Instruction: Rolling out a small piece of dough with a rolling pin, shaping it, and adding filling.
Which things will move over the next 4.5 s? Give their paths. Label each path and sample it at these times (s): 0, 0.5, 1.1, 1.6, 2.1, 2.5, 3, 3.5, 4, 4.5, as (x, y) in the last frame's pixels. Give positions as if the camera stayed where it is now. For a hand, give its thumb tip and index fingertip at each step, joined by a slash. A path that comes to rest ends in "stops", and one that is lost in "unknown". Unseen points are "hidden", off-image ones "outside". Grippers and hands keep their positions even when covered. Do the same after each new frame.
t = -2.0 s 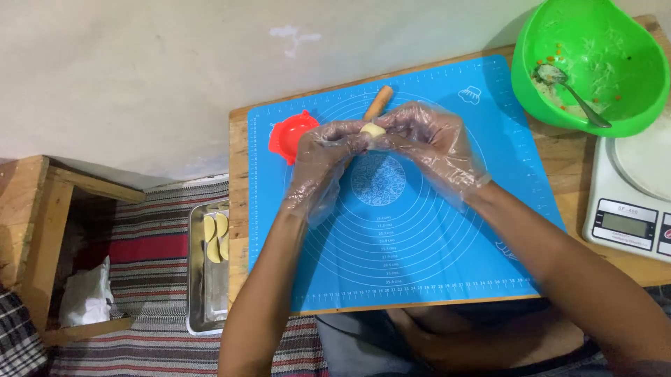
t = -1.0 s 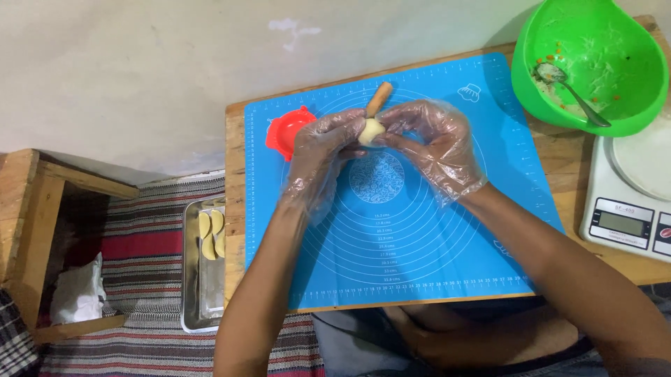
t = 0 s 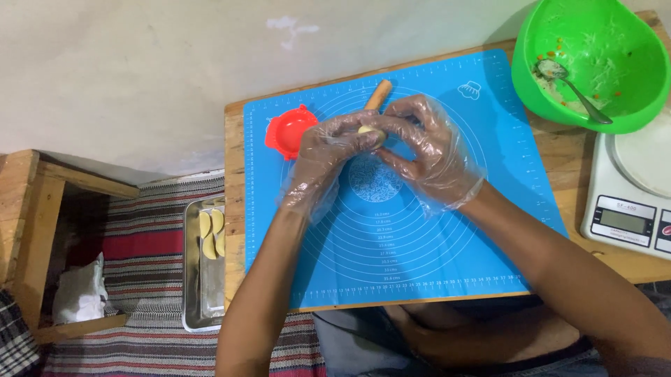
small piece of pale dough: (370, 134) (377, 173) (374, 176) stops
wooden rolling pin: (372, 106) (372, 106) (347, 138) (346, 138) (356, 136) (371, 167) (375, 174) (376, 175) (378, 176) (377, 181)
left hand: (382, 137)/(371, 116) (338, 149)/(330, 136) (331, 160)/(332, 150) (332, 156)/(333, 146) (354, 151)/(348, 140) (363, 145)/(348, 161) (359, 147)/(348, 158) (357, 154)/(351, 163) (362, 156)/(354, 166) (368, 165)/(362, 143)
right hand: (366, 141)/(367, 121) (386, 182)/(382, 171) (372, 186)/(373, 173) (372, 175)/(370, 173) (374, 141)/(375, 97) (400, 169)/(402, 165) (398, 181)/(400, 166) (391, 187)/(394, 172) (388, 184)/(404, 163) (394, 160)/(391, 130)

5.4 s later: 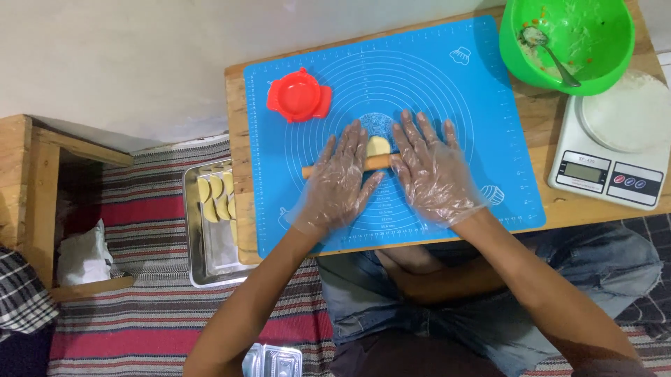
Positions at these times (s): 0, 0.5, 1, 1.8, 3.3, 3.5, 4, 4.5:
wooden rolling pin: (375, 162) (380, 143) (376, 129) (374, 132) (371, 157) (370, 148) (371, 123) (378, 134)
left hand: (382, 175)/(364, 132) (373, 124)/(356, 96) (372, 102)/(352, 66) (376, 109)/(361, 74) (377, 152)/(358, 119) (373, 130)/(354, 102) (371, 94)/(350, 64) (374, 115)/(372, 108)
right hand: (392, 161)/(393, 127) (387, 121)/(393, 93) (381, 97)/(388, 64) (379, 104)/(383, 67) (383, 152)/(395, 118) (380, 130)/(393, 97) (379, 91)/(388, 59) (385, 120)/(385, 85)

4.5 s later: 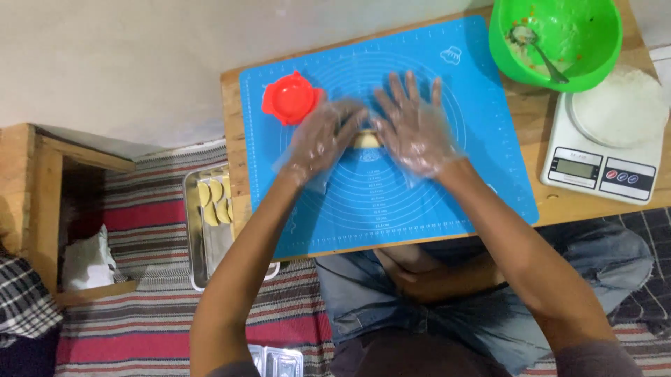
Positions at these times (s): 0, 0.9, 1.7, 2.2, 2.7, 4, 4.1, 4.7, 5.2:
small piece of pale dough: (366, 139) (375, 143) (349, 117) (357, 161) stops
wooden rolling pin: (369, 135) (387, 162) (428, 146) (440, 194) (449, 231) (362, 156) (363, 156) (364, 158) (365, 173)
left hand: (364, 117)/(363, 110) (366, 130)/(367, 133) (332, 120)/(323, 123) unknown
right hand: (375, 121)/(376, 87) (413, 152)/(408, 147) (475, 157)/(469, 144) unknown

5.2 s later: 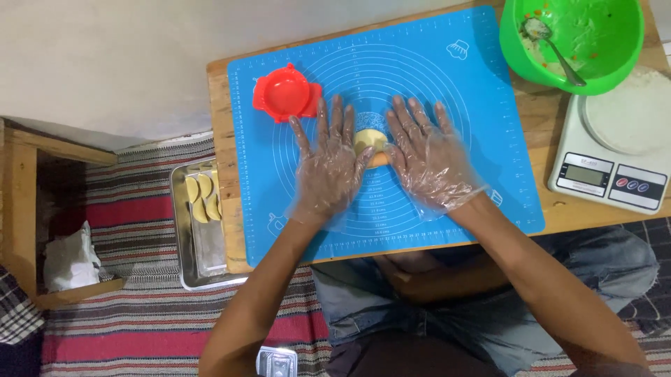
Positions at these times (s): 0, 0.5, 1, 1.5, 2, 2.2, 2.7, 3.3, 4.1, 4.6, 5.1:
small piece of pale dough: (370, 143) (370, 143) (370, 143) (370, 143) (370, 143) (370, 143) (370, 143) (370, 143) (370, 143) (369, 150) (374, 159)
wooden rolling pin: (379, 159) (373, 166) (373, 141) (370, 125) (367, 113) (368, 115) (370, 134) (373, 154) (374, 173) (386, 205) (387, 217)
left hand: (372, 146)/(350, 106) (371, 164)/(349, 127) (371, 112)/(343, 71) (368, 83)/(341, 48) (348, 52)/(339, 40) (352, 46)/(342, 50) (369, 101)/(354, 71) (369, 140)/(336, 104) (378, 187)/(348, 144) (368, 135)/(369, 117) (376, 143)/(376, 134)
right hand: (389, 146)/(389, 112) (384, 161)/(390, 125) (377, 111)/(386, 73) (372, 84)/(376, 47) (375, 49)/(381, 36) (375, 41)/(383, 37) (373, 94)/(386, 56) (373, 141)/(388, 98) (381, 186)/(390, 141) (399, 217)/(395, 187) (410, 219)/(390, 200)

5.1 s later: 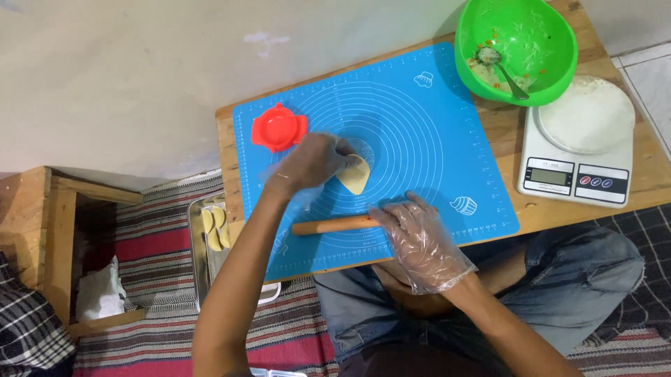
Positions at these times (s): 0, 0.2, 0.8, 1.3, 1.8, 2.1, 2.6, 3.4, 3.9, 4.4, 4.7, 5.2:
small piece of pale dough: (354, 174) (354, 165) (350, 167) (358, 159) stops
wooden rolling pin: (364, 221) (364, 221) (364, 218) (365, 216) (366, 215) (368, 168) (367, 155) (371, 162) (370, 176) (369, 186) (369, 180) (363, 156)
left hand: (354, 160)/(355, 152) (349, 152)/(350, 148) (343, 159)/(340, 155) (353, 152)/(352, 144) (341, 160)/(339, 155) (331, 146)/(326, 146) (348, 137)/(341, 121) (351, 160)/(338, 132) (361, 191)/(343, 150) (364, 214)/(351, 171) (357, 193)/(341, 158) (348, 136)/(324, 110)
right hand: (385, 221)/(364, 205) (382, 223)/(366, 204) (387, 216)/(365, 203) (387, 214)/(367, 203) (389, 211)/(370, 203) (388, 166)/(378, 161) (371, 153)/(369, 144) (382, 167)/(363, 143) (389, 191)/(371, 165) (391, 205)/(372, 181) (383, 196)/(370, 171) (365, 143)/(369, 114)

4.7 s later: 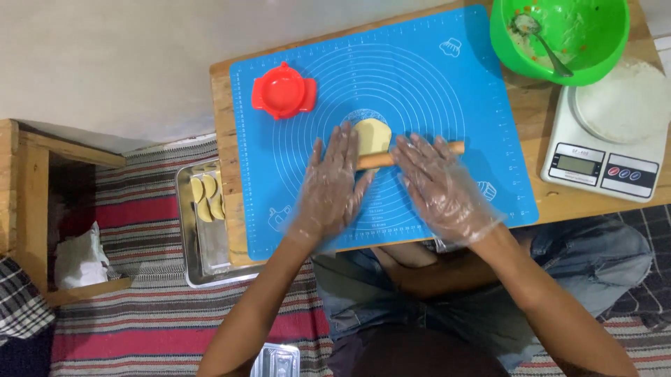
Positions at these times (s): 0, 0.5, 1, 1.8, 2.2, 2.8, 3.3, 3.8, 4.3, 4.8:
small piece of pale dough: (372, 140) (372, 140) (372, 140) (372, 140) (371, 138) (374, 144) (387, 138) (370, 129) (372, 133) (372, 136)
wooden rolling pin: (386, 158) (379, 130) (374, 106) (371, 94) (367, 89) (376, 87) (376, 87) (376, 87) (376, 87) (377, 97)
left hand: (372, 172)/(355, 131) (365, 107)/(338, 74) (363, 69)/(338, 33) (363, 107)/(347, 108) (363, 117)/(359, 112) (379, 126)/(375, 122) (372, 106)/(374, 108) (351, 132)/(349, 119) (349, 135)/(351, 125) (336, 111)/(335, 104)
right hand: (402, 176)/(390, 148) (383, 116)/(388, 82) (375, 76)/(376, 42) (369, 60)/(377, 52) (377, 82)/(387, 76) (396, 114)/(397, 102) (393, 153)/(389, 124) (388, 125)/(377, 116) (399, 109)/(397, 96) (408, 97)/(395, 87)

